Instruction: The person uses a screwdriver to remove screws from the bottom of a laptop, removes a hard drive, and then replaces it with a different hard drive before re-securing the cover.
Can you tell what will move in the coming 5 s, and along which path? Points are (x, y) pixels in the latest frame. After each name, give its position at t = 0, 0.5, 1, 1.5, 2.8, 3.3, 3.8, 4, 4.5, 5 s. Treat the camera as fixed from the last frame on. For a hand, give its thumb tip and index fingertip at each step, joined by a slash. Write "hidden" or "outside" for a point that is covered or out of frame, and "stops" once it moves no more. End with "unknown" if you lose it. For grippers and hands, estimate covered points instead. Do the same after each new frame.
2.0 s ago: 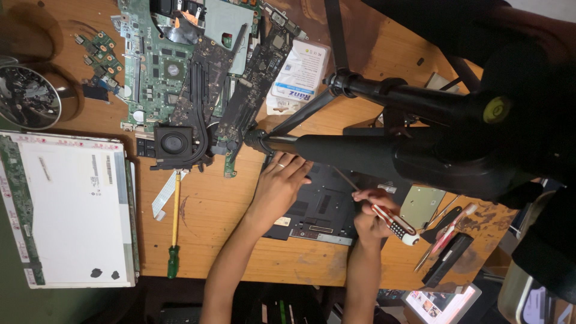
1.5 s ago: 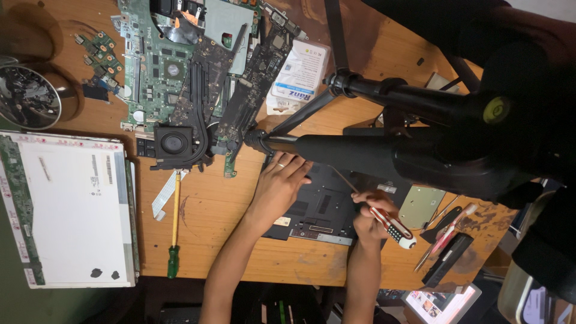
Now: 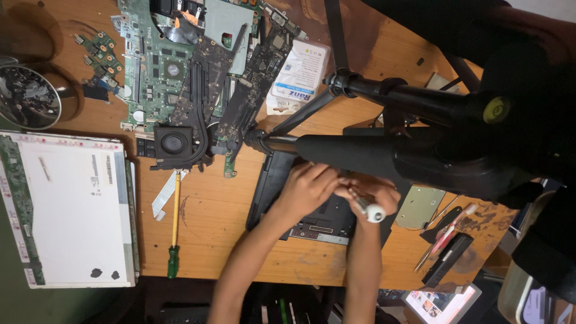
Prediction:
screwdriver with red and white handle: (365, 204) (373, 204) (372, 205) (372, 207) (381, 203) (377, 204) (379, 205) (385, 204) (382, 211) (382, 206)
right hand: (340, 187)/(356, 181) (359, 194)/(365, 183) (352, 204)/(362, 189) (349, 202)/(363, 187) (361, 211)/(363, 188) (363, 207)/(367, 188) (361, 202)/(362, 187) (377, 214)/(355, 198) (361, 212)/(360, 199) (374, 207)/(360, 198)

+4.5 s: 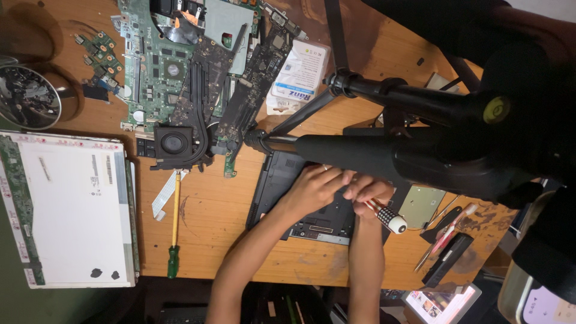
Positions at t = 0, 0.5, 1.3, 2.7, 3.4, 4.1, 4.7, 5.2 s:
screwdriver with red and white handle: (382, 212) (382, 207) (380, 210) (451, 213) (451, 213) (451, 213) (451, 213) (443, 220)
left hand: (334, 181)/(345, 176) (341, 180)/(340, 178) (335, 181)/(344, 180) (349, 180)/(344, 174) stops
right hand: (361, 213)/(360, 200) (374, 208)/(360, 199) (363, 202)/(361, 193) (417, 208)/(442, 208) (428, 215)/(444, 207) (414, 216)/(430, 206) (385, 225)/(412, 203) (425, 256)/(422, 241)

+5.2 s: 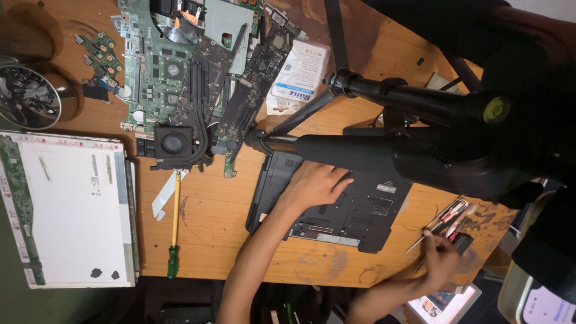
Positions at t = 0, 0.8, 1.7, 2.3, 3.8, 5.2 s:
screwdriver with red and white handle: (445, 219) (423, 254) (375, 251) (394, 260) (402, 257) (404, 258)
left hand: (349, 182)/(346, 171) (351, 182)/(347, 171) (353, 192)/(351, 173) (381, 237)/(381, 237) (381, 235)/(380, 233) (385, 232)/(379, 236)
right hand: (426, 255)/(423, 240) (404, 247)/(399, 238) (351, 214)/(360, 210) (368, 216)/(369, 215) (361, 224)/(368, 217) (374, 219)/(369, 221)

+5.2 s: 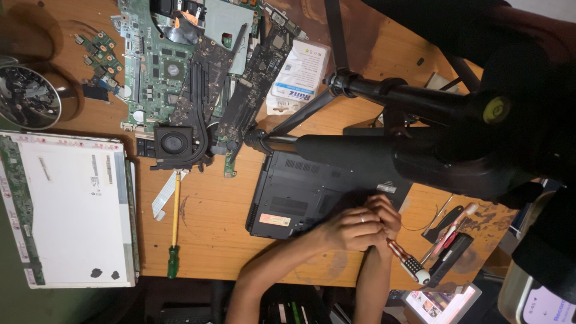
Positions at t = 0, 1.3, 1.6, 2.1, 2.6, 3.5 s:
screwdriver with red and white handle: (404, 258) (469, 226) (482, 236) (456, 258) (436, 275) (432, 251)
left hand: (385, 232)/(379, 236) (362, 250)/(361, 233) (362, 255)/(363, 241) (369, 279)/(371, 266) (379, 281)/(374, 273) (277, 229)/(277, 224)
right hand: (374, 219)/(369, 221) (433, 224)/(433, 219) (463, 241)/(467, 224) (477, 319)/(497, 281) (468, 263)/(496, 262) (435, 253)/(459, 254)

